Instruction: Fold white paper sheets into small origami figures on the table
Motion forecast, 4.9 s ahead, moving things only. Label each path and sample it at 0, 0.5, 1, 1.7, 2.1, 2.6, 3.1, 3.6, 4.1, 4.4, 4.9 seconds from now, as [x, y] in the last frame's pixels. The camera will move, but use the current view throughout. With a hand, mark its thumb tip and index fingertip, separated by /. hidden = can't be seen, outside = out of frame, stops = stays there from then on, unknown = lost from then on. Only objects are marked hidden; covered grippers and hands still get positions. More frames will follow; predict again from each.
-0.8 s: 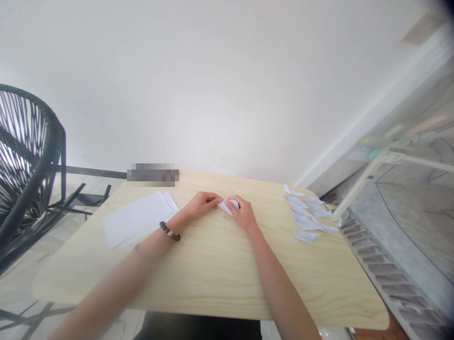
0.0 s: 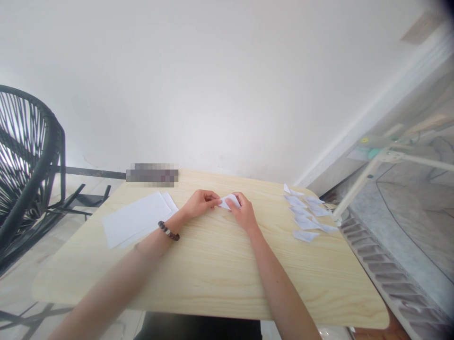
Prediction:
folded white origami paper: [228, 201] [226, 191] [225, 192] [226, 192] [226, 193] [225, 193] [226, 193] [226, 192] [227, 191] [227, 193] [226, 195]
left hand: [221, 202]/[221, 204] [218, 194]/[217, 195] [217, 193]/[220, 199] [219, 197]/[221, 202] [220, 199]/[222, 203] [220, 198]/[222, 204] [220, 197]/[221, 204] [222, 196]/[221, 204] [222, 197]/[223, 203] [222, 199]/[223, 205] [221, 201]/[222, 205]
right hand: [230, 201]/[229, 197] [237, 195]/[232, 197] stops

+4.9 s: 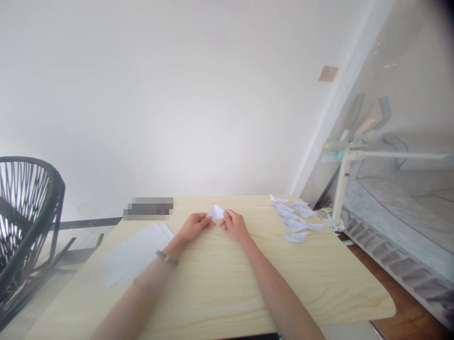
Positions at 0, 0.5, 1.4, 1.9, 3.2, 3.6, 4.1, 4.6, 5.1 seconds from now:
folded white origami paper: [216, 212] [215, 212] [208, 226] [208, 228] [213, 220] [215, 220] stops
left hand: [212, 218]/[215, 224] [210, 217]/[214, 222] [211, 223]/[210, 227] [209, 219]/[208, 230] [207, 216]/[209, 219] [211, 219]/[212, 222] [212, 219]/[214, 216] [213, 220]/[216, 221] [210, 216]/[214, 216]
right hand: [226, 213]/[224, 221] [226, 212]/[223, 219] [219, 221]/[219, 228] [218, 221]/[219, 229] [220, 221]/[217, 224] [221, 220]/[219, 224] stops

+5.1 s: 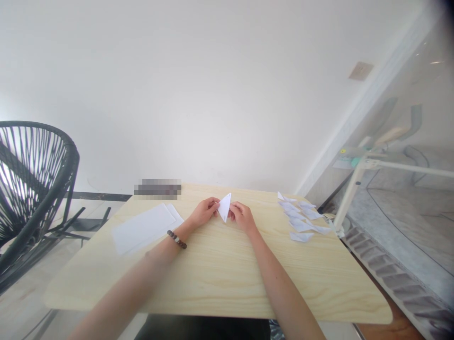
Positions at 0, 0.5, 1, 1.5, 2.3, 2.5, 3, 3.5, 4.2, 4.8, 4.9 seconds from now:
folded white origami paper: [225, 207] [224, 207] [224, 208] [226, 212] [222, 210] [219, 216] stops
left hand: [219, 204]/[222, 204] [219, 204]/[222, 204] [220, 204]/[222, 205] [221, 207]/[226, 207] [221, 202]/[225, 213] [221, 205]/[222, 213] [219, 206]/[223, 207] stops
right hand: [232, 207]/[229, 212] [230, 210]/[227, 211] [230, 210]/[227, 212] [227, 213]/[227, 214] [223, 210]/[225, 217] [224, 213]/[226, 216] [225, 214]/[225, 218] [225, 211]/[228, 221] stops

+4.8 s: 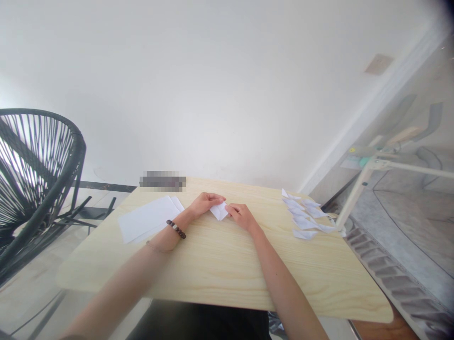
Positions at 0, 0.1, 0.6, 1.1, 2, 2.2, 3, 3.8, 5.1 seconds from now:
folded white origami paper: [219, 211] [219, 211] [220, 212] [220, 214] [225, 205] [225, 206] [224, 207] [223, 206] [228, 207]
left hand: [223, 201]/[226, 201] [223, 201]/[225, 201] [223, 202]/[225, 203] [225, 203]/[225, 206] [223, 199]/[226, 206] [223, 201]/[226, 206] [223, 200]/[227, 206] [226, 208]/[225, 209] [225, 200]/[227, 213]
right hand: [228, 208]/[231, 218] [228, 208]/[231, 218] [227, 208]/[232, 218] [228, 208]/[231, 218] [233, 203]/[234, 213] [233, 203]/[234, 213] [231, 204]/[231, 213] [232, 203]/[231, 210] [235, 201]/[232, 206]

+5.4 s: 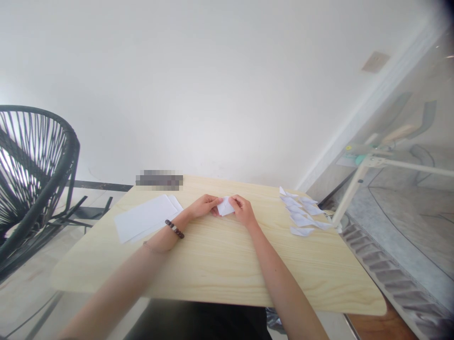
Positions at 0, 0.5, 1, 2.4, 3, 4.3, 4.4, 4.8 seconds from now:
left hand: [223, 201]/[225, 210] [225, 212]/[222, 215] [223, 201]/[221, 205] [221, 196]/[225, 198] [222, 197]/[226, 193] [223, 207]/[223, 206] stops

